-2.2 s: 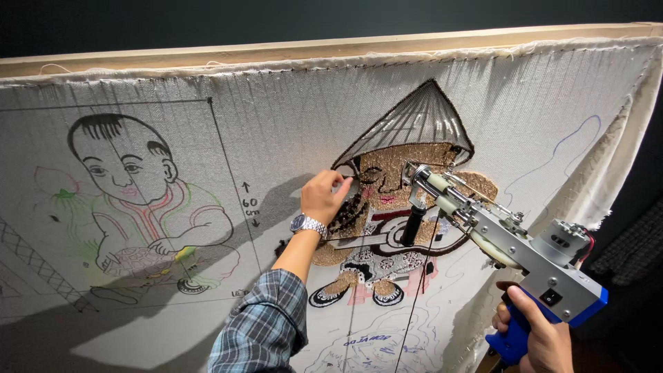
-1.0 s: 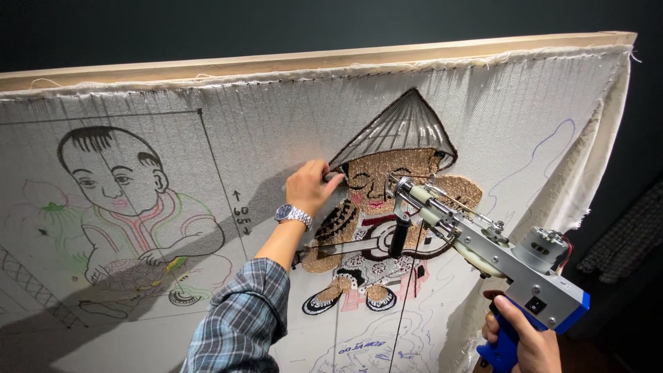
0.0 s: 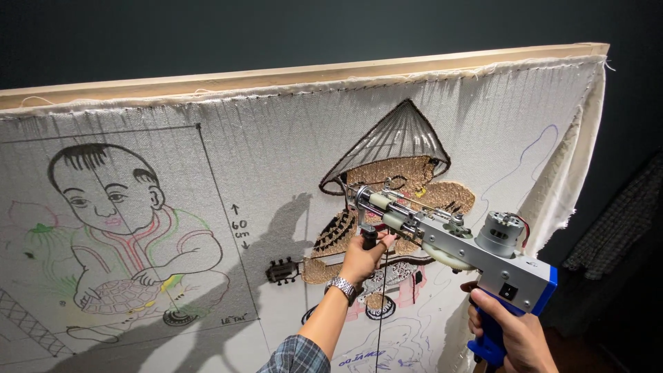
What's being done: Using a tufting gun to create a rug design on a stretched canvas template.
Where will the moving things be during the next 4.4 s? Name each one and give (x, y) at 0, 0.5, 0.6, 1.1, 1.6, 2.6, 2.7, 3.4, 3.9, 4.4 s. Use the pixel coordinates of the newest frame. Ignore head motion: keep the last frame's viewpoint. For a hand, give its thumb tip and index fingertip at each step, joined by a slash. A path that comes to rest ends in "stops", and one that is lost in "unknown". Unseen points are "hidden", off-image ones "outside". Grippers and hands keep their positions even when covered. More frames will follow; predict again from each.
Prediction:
blue and silver tufting gun: (479, 258) (479, 254) (478, 254) (475, 247) (472, 244) (471, 240) (466, 238) (428, 242) stops
left hand: (392, 239)/(391, 239) (393, 240)/(385, 243) (391, 235)/(394, 239) (390, 234)/(386, 240) (388, 233)/(388, 234) (390, 232)/(386, 237) (389, 230)/(381, 235) (359, 221)/(352, 225) (354, 216)/(350, 222) (356, 214)/(346, 231)
right hand: (476, 293)/(477, 296) (477, 288)/(477, 289) (475, 288)/(476, 290) (471, 285)/(453, 285) (465, 283)/(449, 281) (463, 278)/(448, 276) (458, 277)/(444, 275) (410, 269)/(403, 266) (407, 274)/(400, 277) (409, 272)/(401, 277)

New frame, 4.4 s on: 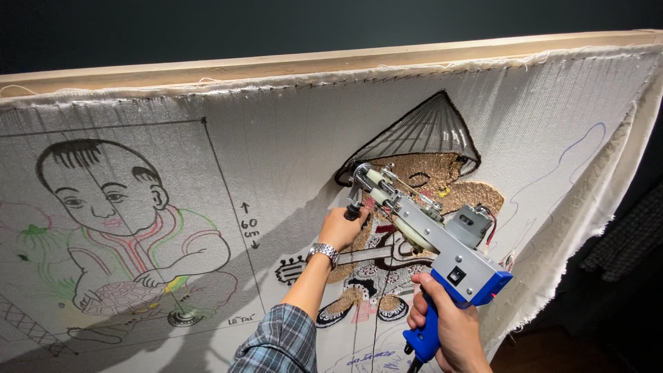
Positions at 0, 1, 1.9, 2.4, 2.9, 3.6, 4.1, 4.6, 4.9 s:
left hand: (368, 210)/(357, 227) (366, 210)/(361, 222) (367, 208)/(358, 221) (366, 206)/(355, 221) (367, 206)/(357, 220) (369, 203)/(359, 217) (374, 202)/(365, 216) (368, 205)/(371, 201) (372, 202)/(374, 202)
right hand: (424, 277)/(415, 280) (417, 279)/(411, 287) (419, 276)/(412, 283) (420, 273)/(411, 281) (425, 274)/(412, 279) (425, 276)/(415, 282) (431, 275)/(419, 281) (434, 271)/(421, 279) (436, 272)/(424, 278)

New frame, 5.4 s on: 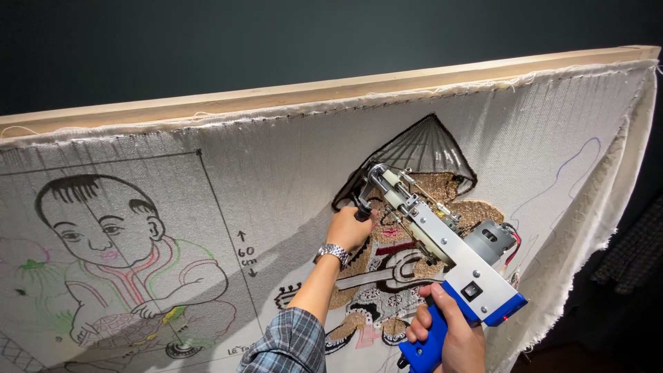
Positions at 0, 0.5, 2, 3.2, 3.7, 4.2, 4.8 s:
blue and silver tufting gun: (458, 256) (460, 254) (466, 251) (472, 247) stops
left hand: (378, 213)/(369, 229) (381, 209)/(372, 226) (384, 203)/(369, 222) (388, 198)/(373, 215) (388, 196)/(374, 215) (392, 192)/(376, 212) (393, 192)/(380, 210)
right hand: (438, 288)/(424, 292) (441, 287)/(426, 289) (446, 283)/(429, 284) (450, 278)/(433, 281) (450, 278)/(436, 284) (452, 276)/(438, 281) (454, 274)/(438, 278)

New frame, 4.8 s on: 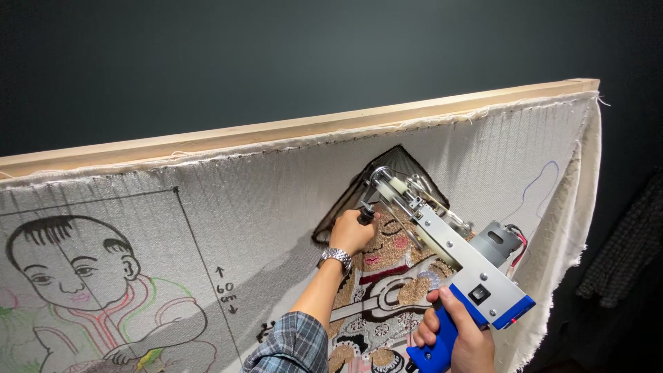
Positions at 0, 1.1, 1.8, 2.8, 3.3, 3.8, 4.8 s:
blue and silver tufting gun: (463, 260) (467, 255) (472, 253) (478, 250) (480, 250) (483, 248) (543, 287)
left hand: (381, 216)/(370, 233) (383, 210)/(372, 226) (386, 208)/(372, 221) (391, 204)/(374, 219) (393, 202)/(378, 213) (396, 200)/(381, 212) (451, 259)/(457, 256)
right hand: (447, 291)/(431, 297) (449, 286)/(433, 293) (453, 283)/(435, 289) (458, 280)/(439, 286) (460, 280)/(441, 285) (462, 280)/(444, 284) (537, 346)/(523, 329)

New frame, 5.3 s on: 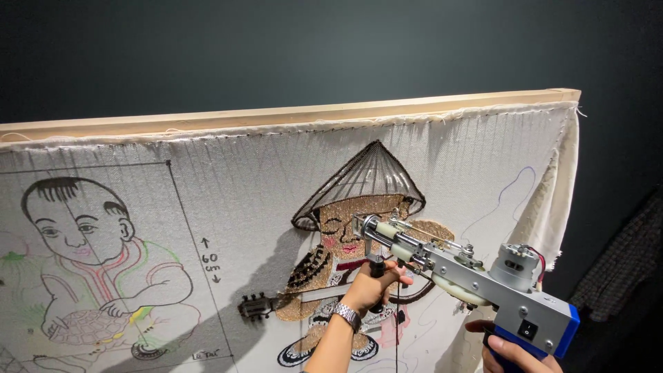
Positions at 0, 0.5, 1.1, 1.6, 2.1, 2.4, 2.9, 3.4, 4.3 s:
blue and silver tufting gun: (489, 291) (471, 306) (449, 284) (173, 262) (235, 273) (264, 275) (362, 282) (428, 297) (458, 297)
dark yarn strand: (398, 326) (398, 326) (379, 356) (426, 282) (503, 162) (404, 301) (354, 342) stops
left hand: (401, 270)/(401, 273) (382, 301)/(382, 305) (369, 300)/(376, 303) (126, 309)/(141, 301) (190, 314)/(198, 313) (208, 310)/(216, 305) (288, 295)/(297, 289) (346, 288)/(349, 277) (310, 218)/(307, 217)
right hand: (500, 336)/(483, 324) (496, 353)/(472, 342) outside/(373, 366) unknown

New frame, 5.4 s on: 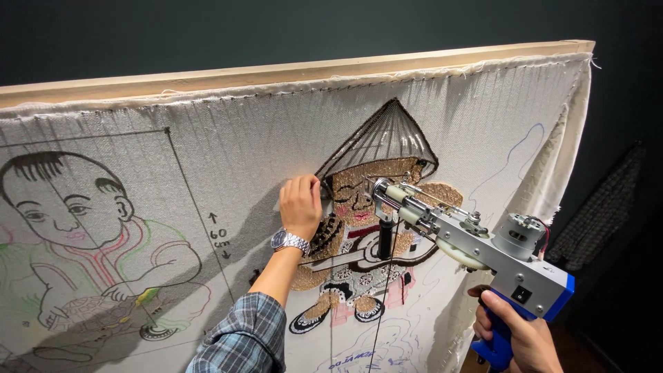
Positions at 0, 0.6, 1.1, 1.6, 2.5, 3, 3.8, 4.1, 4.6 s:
blue and silver tufting gun: (489, 258) (481, 257) (476, 250) (472, 250) (473, 247) (472, 247) (442, 238) (427, 240) (425, 242)
left hand: (318, 182)/(316, 184) (386, 239)/(375, 229) (403, 227)/(397, 220) (399, 227)/(399, 230) (399, 229)/(393, 237) (397, 231)/(392, 236) (380, 218)/(375, 220) (364, 211)/(351, 219) (354, 205)/(344, 220)
right hand: (485, 294)/(475, 296) (474, 295)/(461, 297) (468, 286)/(456, 290) (464, 287)/(451, 291) (466, 282)/(452, 288) (468, 283)/(453, 288) (430, 269)/(423, 274) (411, 267)/(405, 271) (403, 268)/(397, 275)

